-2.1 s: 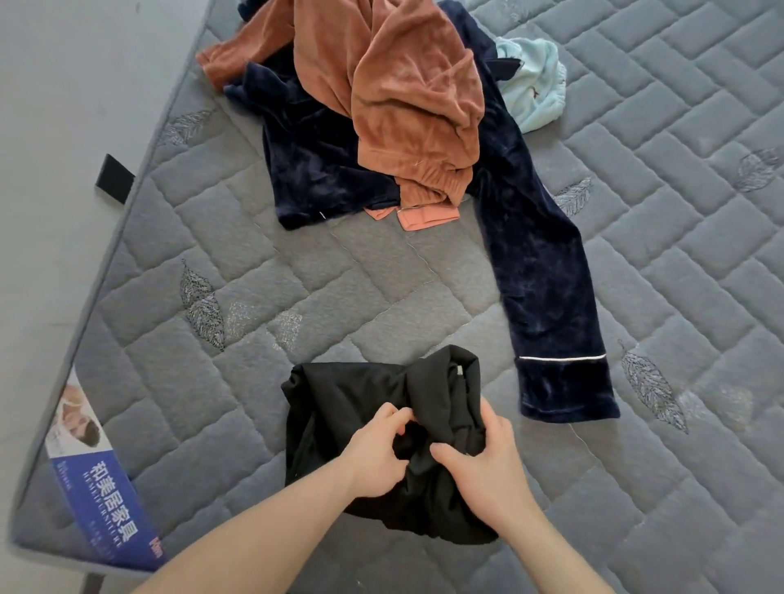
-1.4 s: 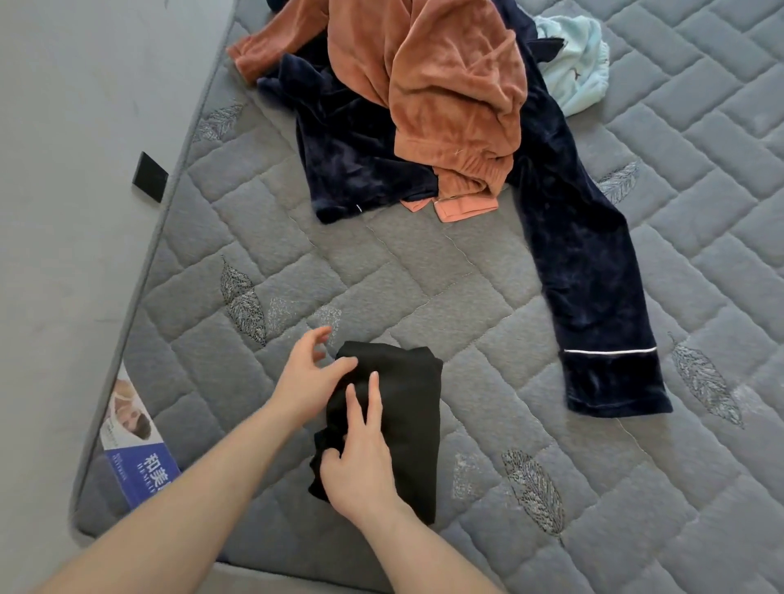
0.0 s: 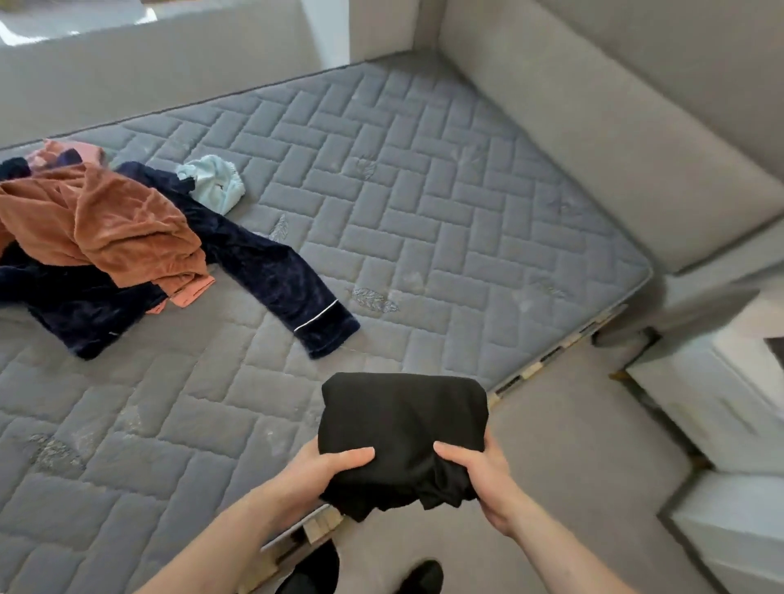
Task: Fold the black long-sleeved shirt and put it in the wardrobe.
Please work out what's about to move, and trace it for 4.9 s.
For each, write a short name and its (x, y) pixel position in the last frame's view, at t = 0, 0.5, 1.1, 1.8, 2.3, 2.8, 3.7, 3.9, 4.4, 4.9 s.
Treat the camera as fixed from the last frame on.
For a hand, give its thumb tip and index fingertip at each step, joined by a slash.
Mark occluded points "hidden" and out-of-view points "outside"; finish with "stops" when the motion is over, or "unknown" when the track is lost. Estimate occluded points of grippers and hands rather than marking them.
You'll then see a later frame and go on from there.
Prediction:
black long-sleeved shirt: (402, 438) outside outside hidden hidden hidden hidden hidden hidden hidden
left hand: (377, 462)/(366, 442) outside/(745, 472) outside unknown
right hand: (433, 454)/(447, 420) outside outside unknown

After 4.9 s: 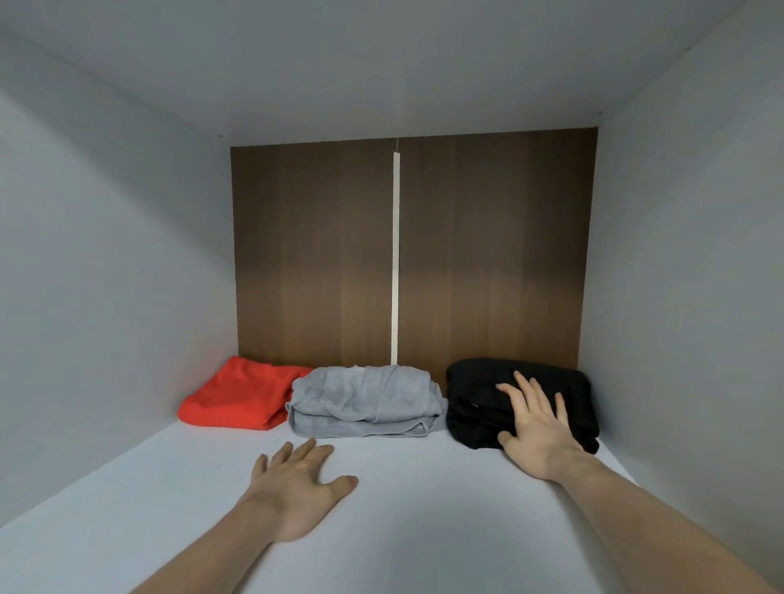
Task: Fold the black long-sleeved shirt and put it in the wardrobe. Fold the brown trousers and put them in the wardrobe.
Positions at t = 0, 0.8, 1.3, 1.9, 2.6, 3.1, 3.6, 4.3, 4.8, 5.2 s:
left hand: (351, 475)/(330, 443) (330, 480)/(326, 454) outside unknown
right hand: (502, 432)/(499, 383) (470, 502)/(473, 449) outside unknown

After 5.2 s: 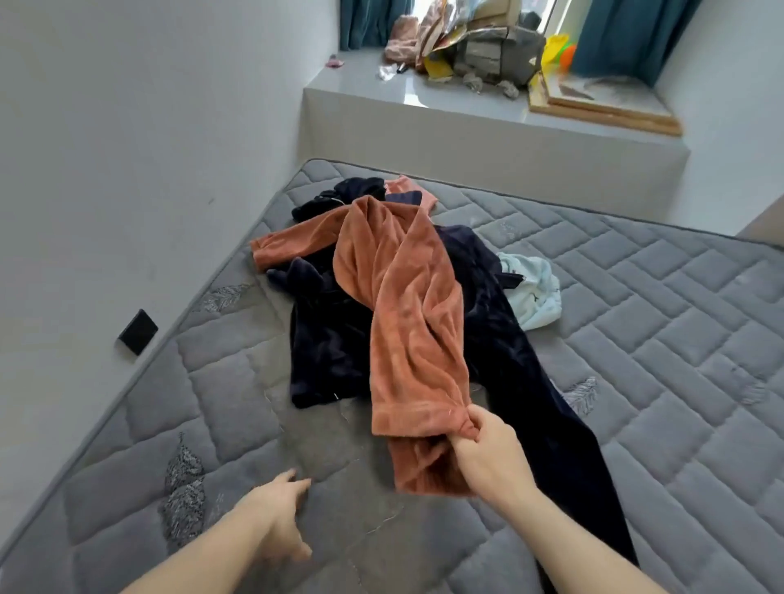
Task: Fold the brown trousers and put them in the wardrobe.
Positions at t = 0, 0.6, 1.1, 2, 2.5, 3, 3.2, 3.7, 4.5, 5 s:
brown velour trousers: (408, 306) outside hidden hidden hidden hidden outside hidden hidden hidden

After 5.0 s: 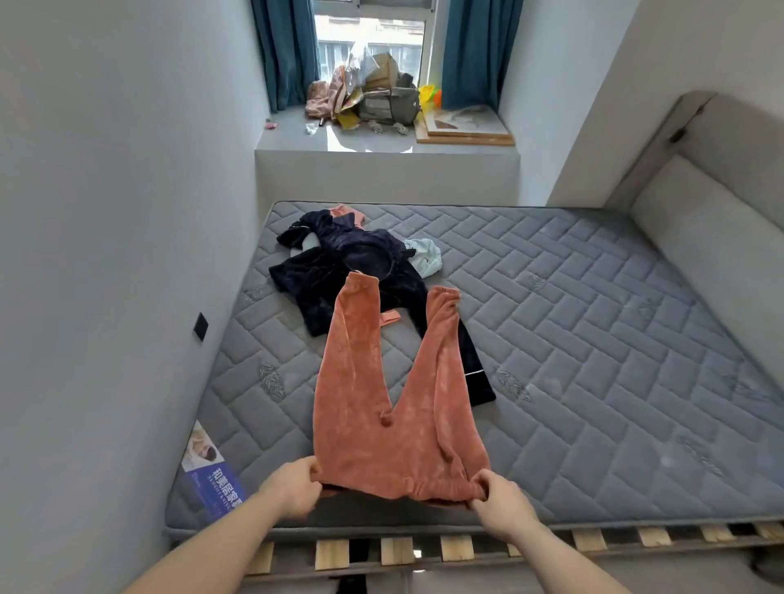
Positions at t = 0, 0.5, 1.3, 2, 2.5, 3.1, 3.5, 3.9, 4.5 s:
brown velour trousers: (392, 419) (390, 424) (404, 431) (424, 418) (410, 408) (423, 403) (422, 388) (425, 369) (431, 361)
left hand: (311, 486)/(323, 481) (324, 503)/(333, 507) (394, 526)/(402, 495) (423, 520)/(431, 498) (374, 427)/(375, 416) (396, 432)/(402, 416) (381, 390)/(383, 380) (384, 371)/(377, 357) (396, 360)/(375, 332)
right hand: (470, 498)/(469, 493) (451, 511)/(454, 518) (450, 554)/(447, 543) (480, 536)/(474, 530) (419, 432)/(424, 429) (461, 440)/(460, 437) (420, 376)/(428, 365) (446, 349)/(442, 354) (422, 335)/(422, 321)

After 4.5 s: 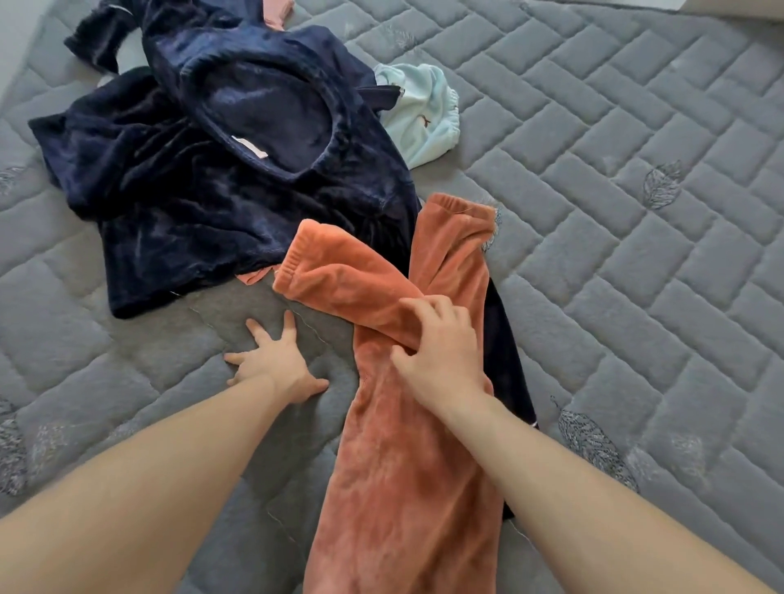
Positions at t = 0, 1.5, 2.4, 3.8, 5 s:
brown velour trousers: (410, 423) (423, 362) (414, 491) outside outside
left hand: (332, 380)/(286, 306) (328, 378)/(289, 301) (326, 389)/(293, 320) (341, 583)/(357, 519) outside
right hand: (394, 343)/(399, 300) (465, 230)/(485, 240) (460, 344)/(467, 323) outside outside

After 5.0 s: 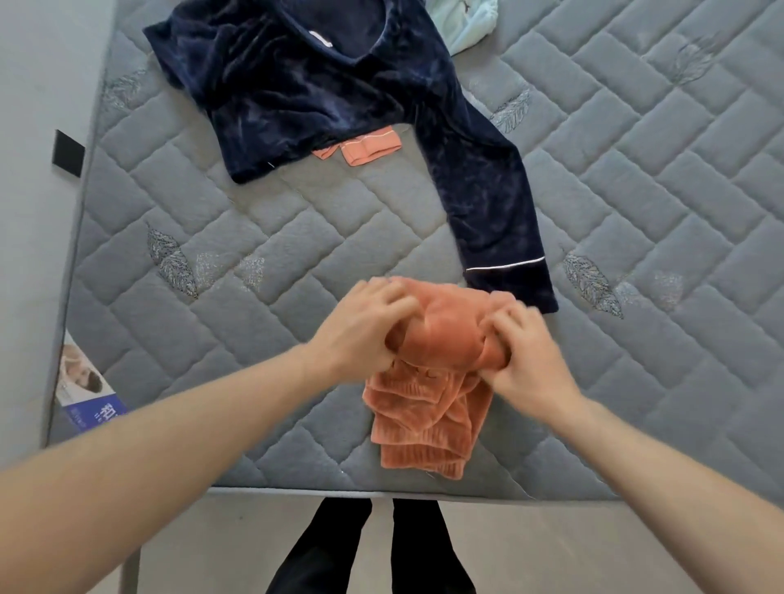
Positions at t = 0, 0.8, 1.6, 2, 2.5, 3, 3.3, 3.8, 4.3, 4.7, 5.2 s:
brown velour trousers: (435, 367) (437, 397) (420, 382) (429, 380) (448, 392) outside outside hidden hidden hidden hidden
left hand: (387, 344)/(413, 317) (408, 401)/(387, 380) (405, 393)/(395, 396) (400, 390)/(414, 293) (450, 393)/(433, 351) outside/(472, 458) outside unknown
right hand: (482, 366)/(481, 339) (464, 407)/(487, 409) (458, 343)/(462, 354) (461, 420)/(491, 425) (478, 409)/(457, 409) outside/(591, 584) outside unknown

